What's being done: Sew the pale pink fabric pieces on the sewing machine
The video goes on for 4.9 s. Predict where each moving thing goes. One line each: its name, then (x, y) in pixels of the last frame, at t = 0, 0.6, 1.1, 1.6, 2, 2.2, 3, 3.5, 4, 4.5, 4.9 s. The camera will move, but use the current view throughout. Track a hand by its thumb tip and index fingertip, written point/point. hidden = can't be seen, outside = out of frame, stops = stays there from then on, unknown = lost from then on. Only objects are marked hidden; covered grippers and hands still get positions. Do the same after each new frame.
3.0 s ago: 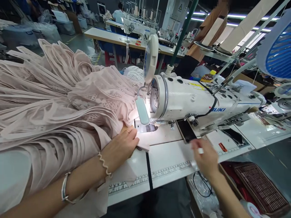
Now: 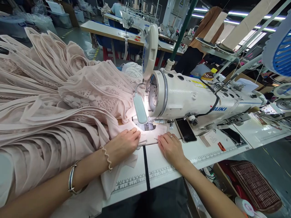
pale pink lace fabric piece: (130, 132) (129, 133) (133, 137) (132, 133) (133, 133) (133, 133) (135, 133) (135, 131) (133, 130) stops
left hand: (137, 139)/(135, 143) (125, 148)/(135, 139) (150, 144)/(154, 139) (137, 137)/(144, 130) (143, 145)/(150, 136) (143, 143)/(149, 135) (145, 140)/(150, 136) (144, 141)/(151, 133) (144, 139)/(150, 132) (143, 137)/(150, 131) (143, 136)/(150, 129)
right hand: (160, 138)/(159, 142) (161, 139)/(159, 141) (161, 134)/(160, 137) (152, 130)/(153, 134) (153, 130)/(153, 134) (153, 130)/(153, 134) (156, 133)/(147, 130) (160, 132)/(148, 129) stops

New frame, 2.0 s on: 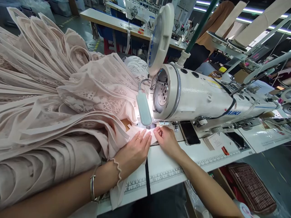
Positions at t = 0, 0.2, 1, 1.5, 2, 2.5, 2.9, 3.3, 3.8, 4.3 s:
left hand: (145, 146)/(152, 137) (144, 145)/(151, 135) (147, 142)/(152, 137) (146, 142)/(153, 134) (146, 140)/(152, 133) (145, 138)/(153, 131) (145, 137)/(152, 130) (143, 129)/(143, 133) (140, 130)/(147, 129) (145, 134)/(148, 134)
right hand: (156, 131)/(156, 135) (155, 131)/(155, 135) (158, 134)/(149, 130) (163, 133)/(150, 129) (161, 133)/(150, 129) (160, 132)/(149, 128) (161, 132)/(149, 129) (162, 136)/(149, 132) (162, 134)/(152, 129) (163, 132)/(153, 131)

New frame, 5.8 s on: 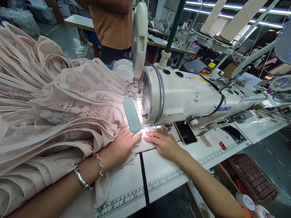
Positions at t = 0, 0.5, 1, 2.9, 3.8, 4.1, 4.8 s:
small pale pink tab: (146, 133) (146, 133) (146, 138) (149, 139) (148, 137) (148, 136) hidden
left hand: (133, 139)/(143, 137) (135, 133)/(142, 134) (134, 134)/(137, 138) unknown
right hand: (156, 139)/(144, 140) (157, 138)/(143, 133) (157, 136)/(144, 131) (159, 137)/(146, 130) (157, 137)/(146, 131) (158, 135)/(148, 132) (182, 136)/(181, 138)

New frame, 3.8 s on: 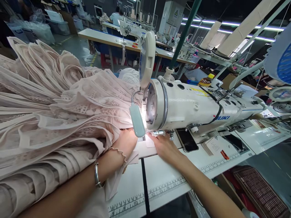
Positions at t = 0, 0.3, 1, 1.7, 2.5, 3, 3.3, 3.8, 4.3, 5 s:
pale pink lace fabric piece: hidden hidden (116, 149) (119, 146) (130, 148) (126, 145) (126, 145) (125, 142) (129, 143) (128, 142)
small pale pink tab: hidden hidden hidden (209, 147) (154, 144) hidden hidden hidden hidden hidden
left hand: (136, 134)/(136, 141) (136, 136)/(136, 140) (148, 158)/(143, 164) (143, 148)/(141, 156) (143, 160)/(149, 148) (136, 153)/(148, 145) (139, 156)/(148, 146) (139, 150)/(143, 145) (144, 154)/(151, 143) (142, 151)/(150, 141)
right hand: (159, 143)/(148, 137) (159, 141)/(149, 137) (184, 143)/(183, 145) (218, 143)/(212, 144) (158, 144)/(157, 145) (152, 139)/(152, 145) (151, 139)/(152, 144) (150, 146)/(145, 141) (161, 141)/(147, 137) (160, 141)/(149, 140)

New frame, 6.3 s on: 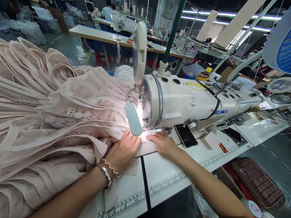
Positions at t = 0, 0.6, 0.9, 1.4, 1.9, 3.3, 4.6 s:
small pale pink tab: (145, 137) (149, 139) (148, 138) (147, 138) (147, 137) (149, 137) (152, 143)
left hand: (134, 141)/(138, 143) (135, 142)/(143, 137) (143, 145)/(144, 146) (141, 146)/(144, 148) (133, 146)/(143, 144) (142, 140)/(141, 135) (140, 135)/(139, 133)
right hand: (158, 140)/(146, 138) (159, 138)/(147, 136) (158, 139)/(148, 142) (157, 142)/(147, 145) (156, 144)/(146, 146) (157, 139)/(146, 135) (161, 141)/(147, 134)

